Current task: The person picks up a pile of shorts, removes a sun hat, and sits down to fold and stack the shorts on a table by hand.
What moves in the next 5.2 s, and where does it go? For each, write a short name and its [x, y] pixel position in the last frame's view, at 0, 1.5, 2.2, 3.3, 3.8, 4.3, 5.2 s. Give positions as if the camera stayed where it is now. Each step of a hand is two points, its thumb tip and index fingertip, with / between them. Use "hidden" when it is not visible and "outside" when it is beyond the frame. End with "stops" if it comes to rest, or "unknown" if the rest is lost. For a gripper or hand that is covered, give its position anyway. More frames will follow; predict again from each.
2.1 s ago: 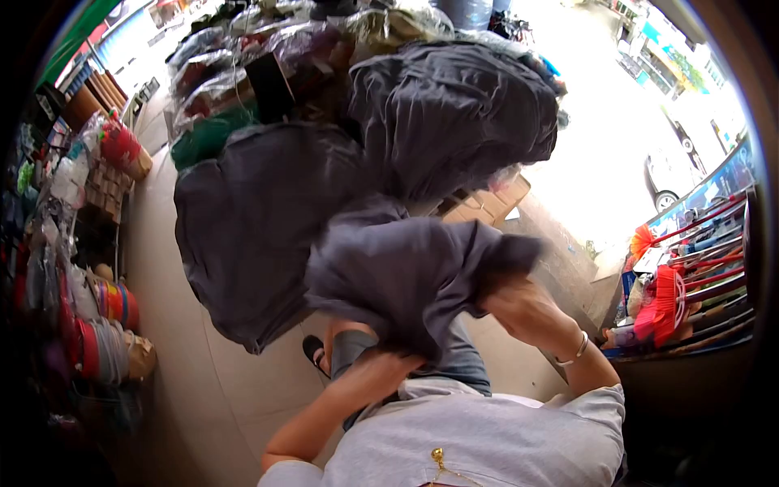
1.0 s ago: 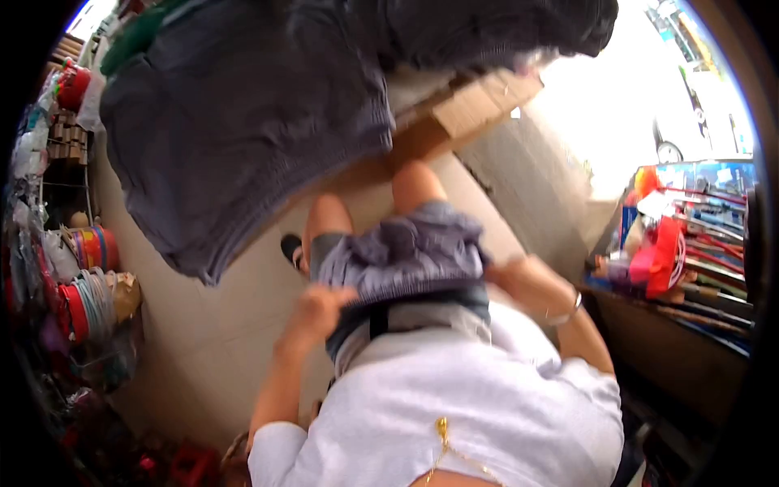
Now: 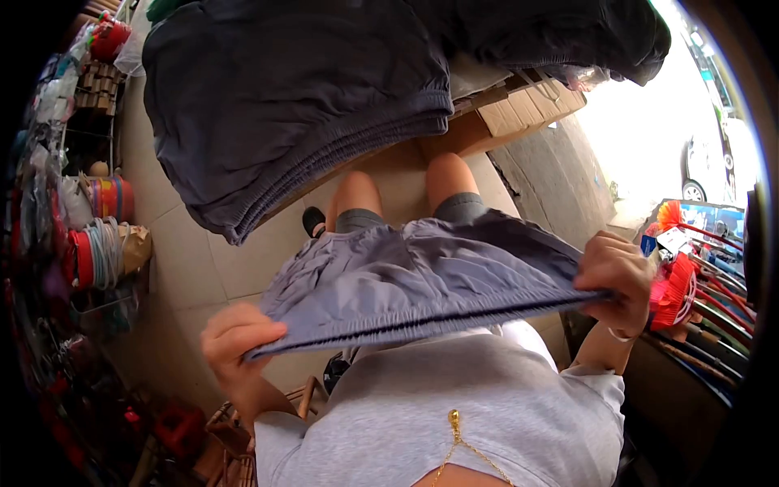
grey-purple elastic-waist shorts: [420, 286] hidden hidden [258, 63] [227, 65] [258, 59] [263, 74]

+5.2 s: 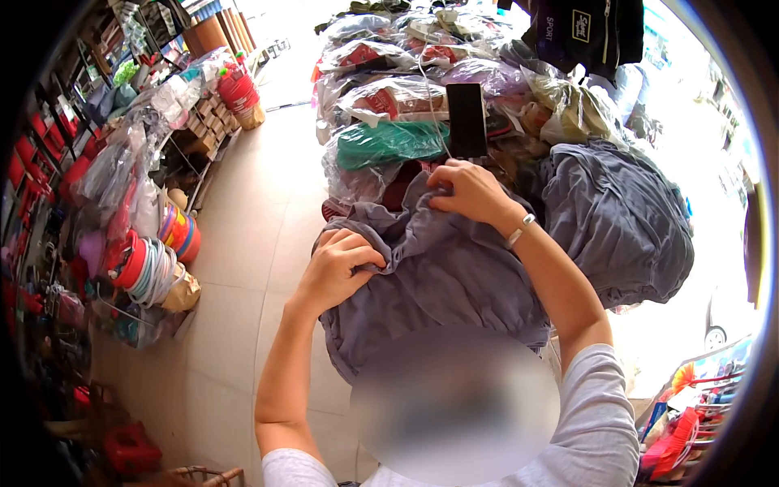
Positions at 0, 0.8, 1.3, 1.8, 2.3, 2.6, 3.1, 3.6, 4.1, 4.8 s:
grey-purple elastic-waist shorts: [616, 219] [616, 219] [616, 219] [616, 219] [616, 219] [616, 219] [634, 239] [597, 415] [484, 432] [416, 451]
left hand: [370, 270]/[377, 263] [357, 204]/[344, 181] [378, 247]/[364, 203] [407, 347]/[399, 302] [444, 353]/[427, 310] [448, 354]/[427, 307] [503, 371]/[496, 323] [551, 430]/[574, 405] [404, 473]/[411, 484] outside
right hand: [433, 201]/[435, 187] [443, 164]/[436, 136] [436, 207]/[435, 169] [485, 330]/[482, 291] [511, 356]/[513, 325] [646, 304]/[659, 282] [691, 316]/[698, 297] unknown

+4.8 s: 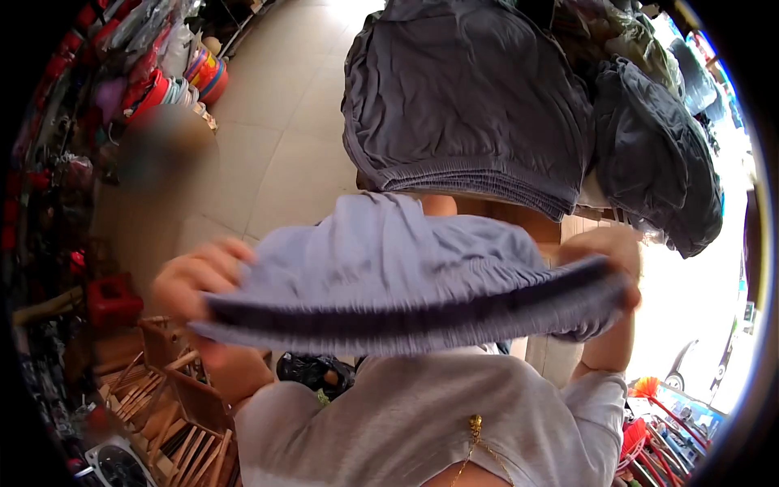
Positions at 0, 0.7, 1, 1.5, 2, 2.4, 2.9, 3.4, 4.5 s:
grey-purple elastic-waist shorts: [408, 278] [394, 212] [400, 136] outside [474, 77] stops
left hand: [282, 301]/[260, 274] [128, 218]/[102, 178] unknown
right hand: [569, 308]/[564, 282] [641, 244]/[650, 210] unknown

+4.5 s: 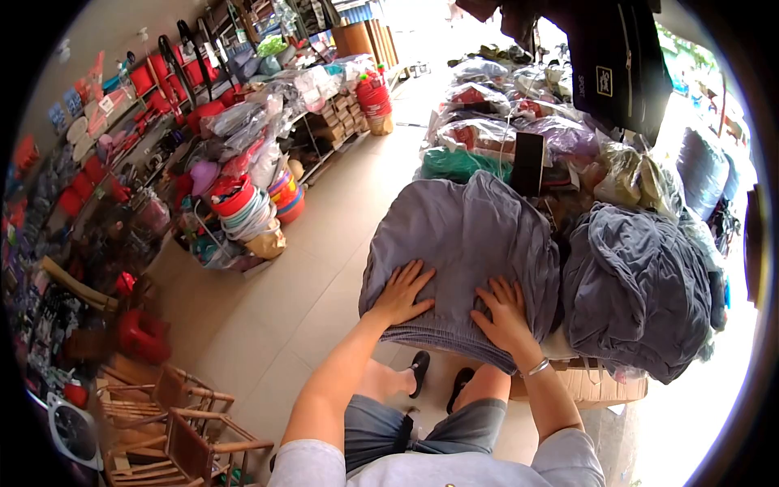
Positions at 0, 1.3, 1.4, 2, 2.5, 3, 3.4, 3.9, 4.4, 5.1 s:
left hand: [430, 304]/[430, 270] [428, 303]/[428, 276] [426, 301]/[427, 277] [425, 301]/[428, 281] [424, 299]/[427, 282] [422, 296]/[426, 281] [415, 305]/[419, 282] [413, 305]/[417, 283] stops
right hand: [473, 316]/[478, 291] [481, 306]/[485, 285] [481, 306]/[482, 284] [488, 304]/[487, 286] [484, 304]/[485, 290] stops

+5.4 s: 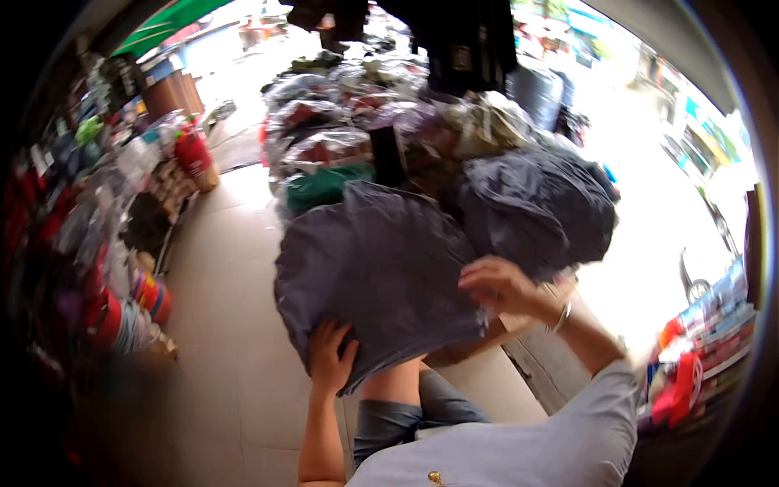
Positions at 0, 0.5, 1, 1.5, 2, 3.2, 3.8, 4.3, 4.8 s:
grey-purple elastic-waist shorts: [533, 209] [528, 205] [491, 252] [427, 295] [338, 285] [259, 373] [349, 176] [382, 271] [376, 276]
left hand: [355, 342]/[348, 325] [353, 342]/[348, 325] [430, 331]/[407, 293] [399, 309]/[365, 301] [95, 318]/[88, 287] [88, 384]/[85, 362] [241, 276]/[238, 262] [326, 364]/[328, 358] [324, 370]/[326, 353]
right hand: [473, 292]/[463, 281] [542, 229]/[546, 209] [459, 326]/[458, 304] [461, 332]/[454, 309] [507, 188]/[479, 162] [295, 289]/[289, 266] [476, 181]/[475, 158] [485, 310]/[483, 298] [477, 320]/[470, 306]

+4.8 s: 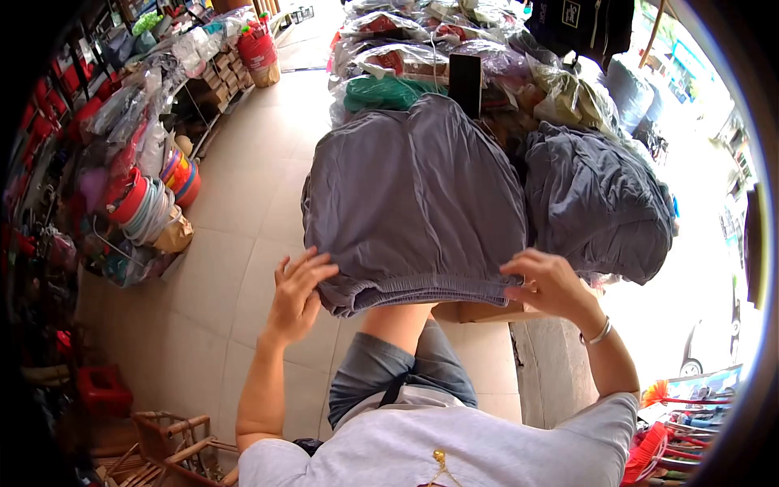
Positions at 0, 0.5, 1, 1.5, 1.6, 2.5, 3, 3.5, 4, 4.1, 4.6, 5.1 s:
grey-purple elastic-waist shorts: [599, 201] [599, 201] [599, 201] [599, 201] [599, 201] [599, 201] [599, 201] [599, 201] [591, 192] [592, 185] [389, 324] [256, 329]
left hand: [326, 288]/[333, 271] [389, 223]/[374, 188] [390, 224]/[379, 188] [386, 178]/[373, 139] [386, 180]/[370, 140] unknown
right hand: [509, 290]/[507, 271] [435, 199]/[443, 163] [431, 163]/[436, 132] [423, 144]/[439, 115] [424, 143]/[442, 116] [426, 236]/[427, 198] [402, 245]/[401, 209] [594, 229]/[592, 199] [632, 179]/[633, 159] [634, 155]/[637, 130] [426, 296]/[435, 268] [294, 343]/[287, 316]

